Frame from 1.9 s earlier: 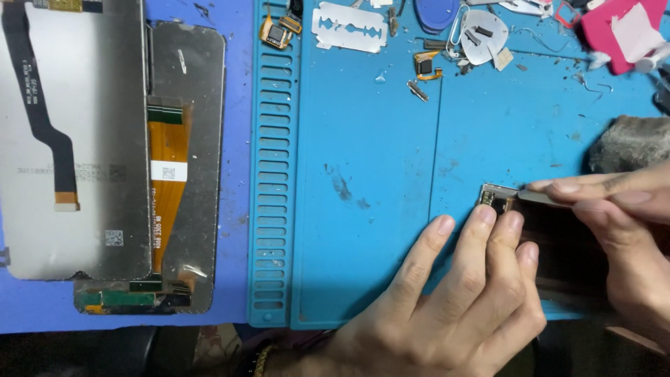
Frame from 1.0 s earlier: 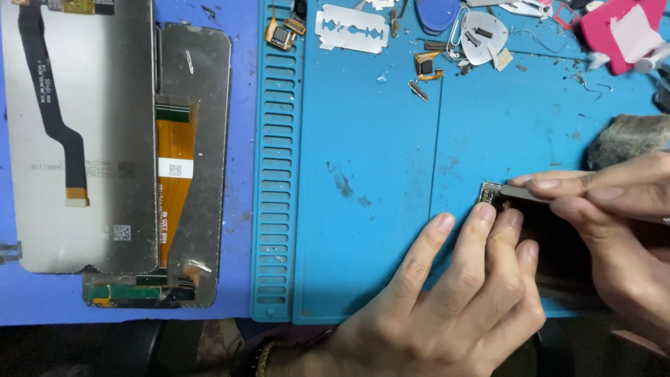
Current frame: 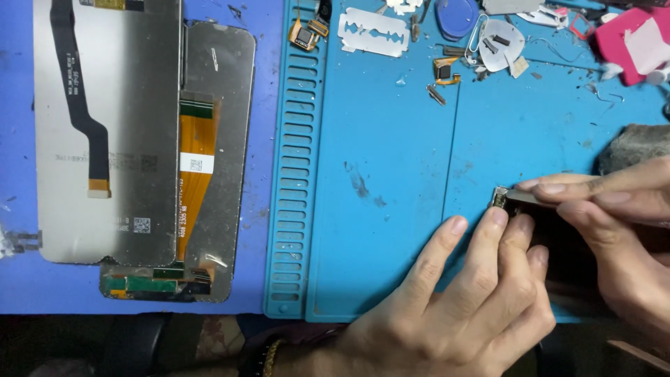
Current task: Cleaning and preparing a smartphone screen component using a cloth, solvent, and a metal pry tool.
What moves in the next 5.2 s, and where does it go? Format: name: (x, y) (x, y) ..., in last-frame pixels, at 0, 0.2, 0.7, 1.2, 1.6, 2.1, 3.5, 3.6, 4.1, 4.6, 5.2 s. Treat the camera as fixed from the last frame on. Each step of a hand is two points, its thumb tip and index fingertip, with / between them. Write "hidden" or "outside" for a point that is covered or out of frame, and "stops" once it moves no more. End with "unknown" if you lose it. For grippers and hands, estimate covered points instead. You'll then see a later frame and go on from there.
phone screen panel with copper traces: (574, 253) (575, 253) (574, 254) (574, 253) (576, 255) (576, 256) (575, 257) (576, 257) (578, 259) (580, 265) (602, 291)
thin metal pry tool: (591, 212) (587, 209) (586, 210) (586, 209) (596, 207) (592, 212) (603, 218) (602, 218) (604, 219) (615, 229) outside
left hand: (546, 272)/(537, 257) (541, 277)/(536, 252) (543, 272)/(537, 256) (542, 278)/(537, 253) (543, 276)/(538, 254) (542, 274)/(537, 257) (542, 275)/(537, 260) (544, 273)/(541, 261) (546, 277)/(543, 261) (551, 302)/(552, 268) (561, 330)/(580, 320)
right hand: (570, 196)/(543, 196) (563, 189)/(540, 197) (566, 185)/(544, 195) (566, 183)/(545, 195) (574, 185)/(553, 197) (563, 188)/(542, 197) (580, 199)/(549, 200) (578, 195)/(550, 203) (580, 193)/(560, 205) (567, 196)/(570, 221) outside

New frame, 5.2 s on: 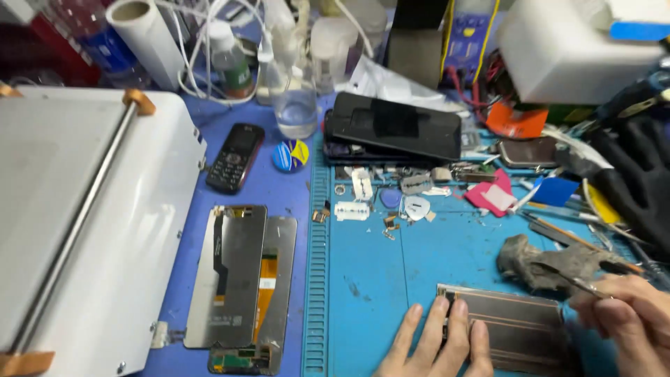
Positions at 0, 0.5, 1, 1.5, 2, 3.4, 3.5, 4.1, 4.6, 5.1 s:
phone screen panel with copper traces: (507, 329) (507, 329) (507, 329) (517, 316) (551, 262) (498, 336) stops
thin metal pry tool: (588, 289) outside (647, 275) stops
gray cleaning cloth: (546, 265) (546, 265) (546, 265) (546, 265) hidden (594, 275) (528, 327) (477, 352) (481, 354) outside
left hand: (486, 348)/(483, 331) (508, 349)/(505, 328) outside/(509, 341) outside/(521, 343) outside/(489, 307) outside/(485, 283) outside/(509, 301) outside/(513, 353) outside/(464, 359) outside/(482, 325)
right hand: (609, 300)/(572, 301) outside (549, 345)/(546, 306) (518, 354)/(521, 275) (549, 282)/(526, 221) (648, 321)/outside outside/(587, 355) outside (525, 372)/outside outside

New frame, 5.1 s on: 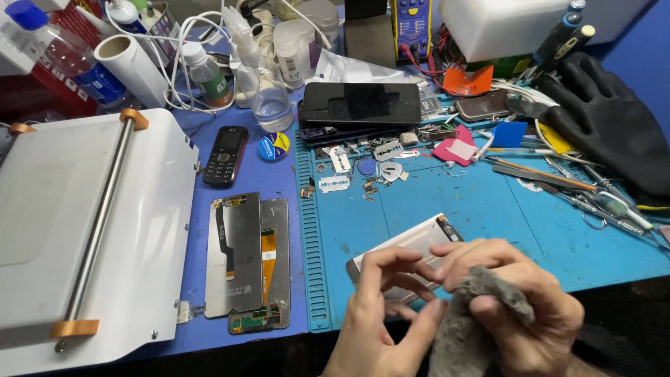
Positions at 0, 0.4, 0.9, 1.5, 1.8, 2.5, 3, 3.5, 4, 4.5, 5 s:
phone screen panel with copper traces: (408, 251) (408, 251) (408, 251) (360, 268) (362, 268) (368, 269) (370, 269) (371, 270) (372, 271) (376, 272) (383, 268)
gray cleaning cloth: (473, 317) (484, 325) (540, 294) (488, 291) (489, 293) (488, 291) (491, 290) (487, 306) (498, 289) (488, 294) (488, 288)
left hand: (440, 302)/(421, 261) (458, 323)/(440, 327) (409, 303)/(401, 277) (388, 291)/(402, 271) (389, 295)/(403, 271) (394, 293)/(408, 271) (393, 293)/(408, 273) (393, 296)/(408, 273) (394, 293)/(408, 273) (395, 295)/(412, 273) (419, 319)/(417, 271)
right hand: (483, 306)/(473, 297) (474, 340)/(463, 322) (506, 297)/(502, 285) (481, 292)/(468, 286) (487, 295)/(470, 288) (487, 285)/(468, 284) (483, 285)/(468, 287) (489, 302)/(470, 302) (507, 280)/(477, 283) (489, 295)/(472, 291) (493, 301)/(477, 283)

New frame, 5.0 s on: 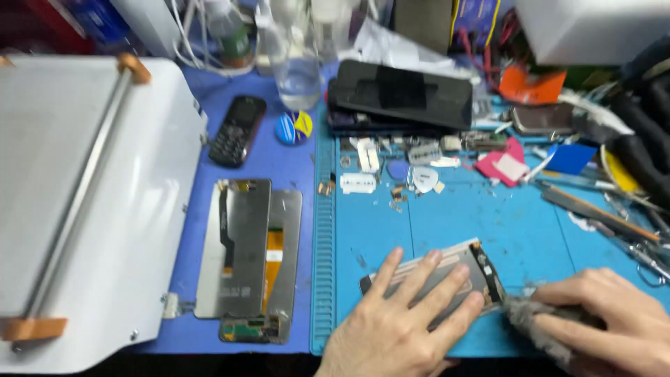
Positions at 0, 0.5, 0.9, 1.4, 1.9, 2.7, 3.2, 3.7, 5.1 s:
phone screen panel with copper traces: (435, 287) (448, 283) (456, 282) (483, 292) stops
gray cleaning cloth: (542, 325) (518, 333) (556, 346) (500, 343) (480, 350) (417, 314) (301, 225) (278, 253) (310, 329)
clear spray bottle: (295, 58) (295, 58) (295, 58) (295, 58) (295, 58) (295, 58) (298, 14) outside (245, 55)
left hand: (471, 357)/(477, 299) (483, 368)/(495, 303) outside/(500, 291) (470, 340)/(428, 321) (467, 326)/(466, 305) (410, 286)/(401, 267) (251, 212)/(287, 176) (241, 233)/(287, 224) (285, 254)/(282, 315)
right hand: (558, 349)/(537, 320) (538, 355)/(514, 336) (559, 356)/(552, 347) (525, 324)/(486, 275) (495, 302)/(476, 302) (427, 166)/(434, 138) outside outside/(300, 285) outside

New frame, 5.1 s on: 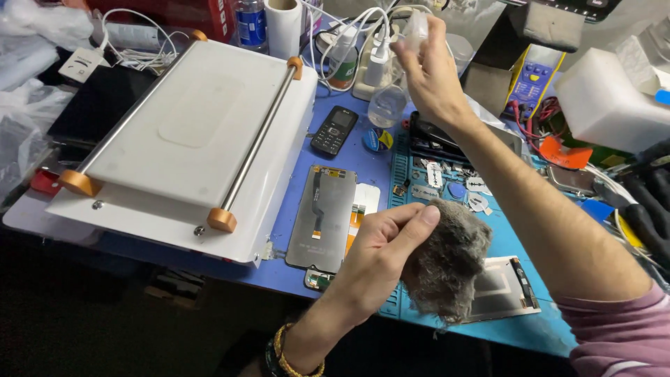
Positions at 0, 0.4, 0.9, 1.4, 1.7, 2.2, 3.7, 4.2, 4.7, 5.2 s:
phone screen panel with copper traces: (494, 290) (494, 290) (494, 290) (494, 290) (494, 290) (485, 230) (490, 247) (492, 252) (527, 265) (530, 264)
gray cleaning cloth: (445, 262) (462, 261) (534, 339) (577, 376) (599, 371) (550, 313) (530, 312) (478, 327) (640, 341) (612, 278)
clear spray bottle: (396, 84) (499, 61) stops
left hand: (437, 210)/(423, 250) (458, 223)/(462, 238) (540, 286)/(561, 302) (556, 339)/(548, 360) (559, 366)/(542, 373) (501, 328)/(500, 271) (497, 334)/(508, 232) (492, 276)/(526, 239) (541, 350)/(533, 236) (518, 301)/(524, 227)
right hand: (396, 42)/(410, 26) (470, 249)/(465, 237) (586, 284)/(566, 296) (600, 361)/(576, 347) (585, 331)/(572, 337) (547, 314)/(532, 294) (549, 315)/(524, 288) (493, 309)/(481, 299) (638, 338)/(617, 318) (615, 272)/(619, 260)

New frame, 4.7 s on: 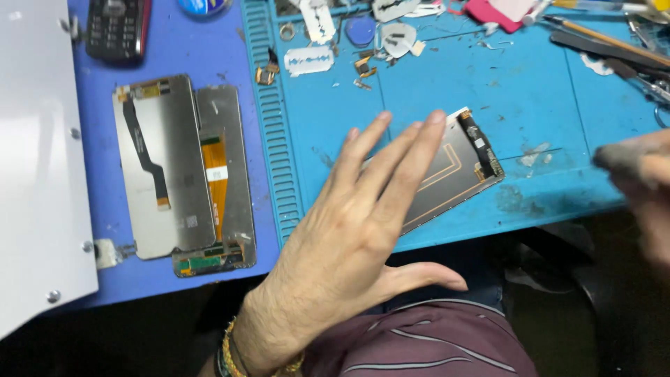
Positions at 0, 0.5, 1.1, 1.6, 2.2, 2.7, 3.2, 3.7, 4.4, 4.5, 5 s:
phone screen panel with copper traces: (438, 176) (448, 165) (556, 179) (455, 156) (489, 180) stops
thin metal pry tool: hidden hidden hidden hidden hidden hidden hidden hidden (635, 121) (659, 119) (649, 4)
gray cleaning cloth: (626, 162) (603, 105) (641, 97) (632, 98) (638, 88) (631, 106) outside outside outside stops
left hand: (471, 294)/(436, 127) (442, 217)/(426, 103) (518, 145)/(495, 137) (416, 173)/(384, 143) (591, 347)/(584, 286) (495, 230)/(487, 134) (471, 216)/(464, 139) (477, 216)/(468, 143) (485, 225)/(467, 158) (487, 227)/(467, 157) (483, 214)/(466, 147)
right hand: (623, 172)/(597, 153) (597, 111)/(605, 88) (648, 118)/(663, 80) (636, 119)/(647, 84) (648, 109)/(659, 77) (640, 123)/(652, 95) outside outside (664, 133)/(665, 124) outside (656, 8)/outside

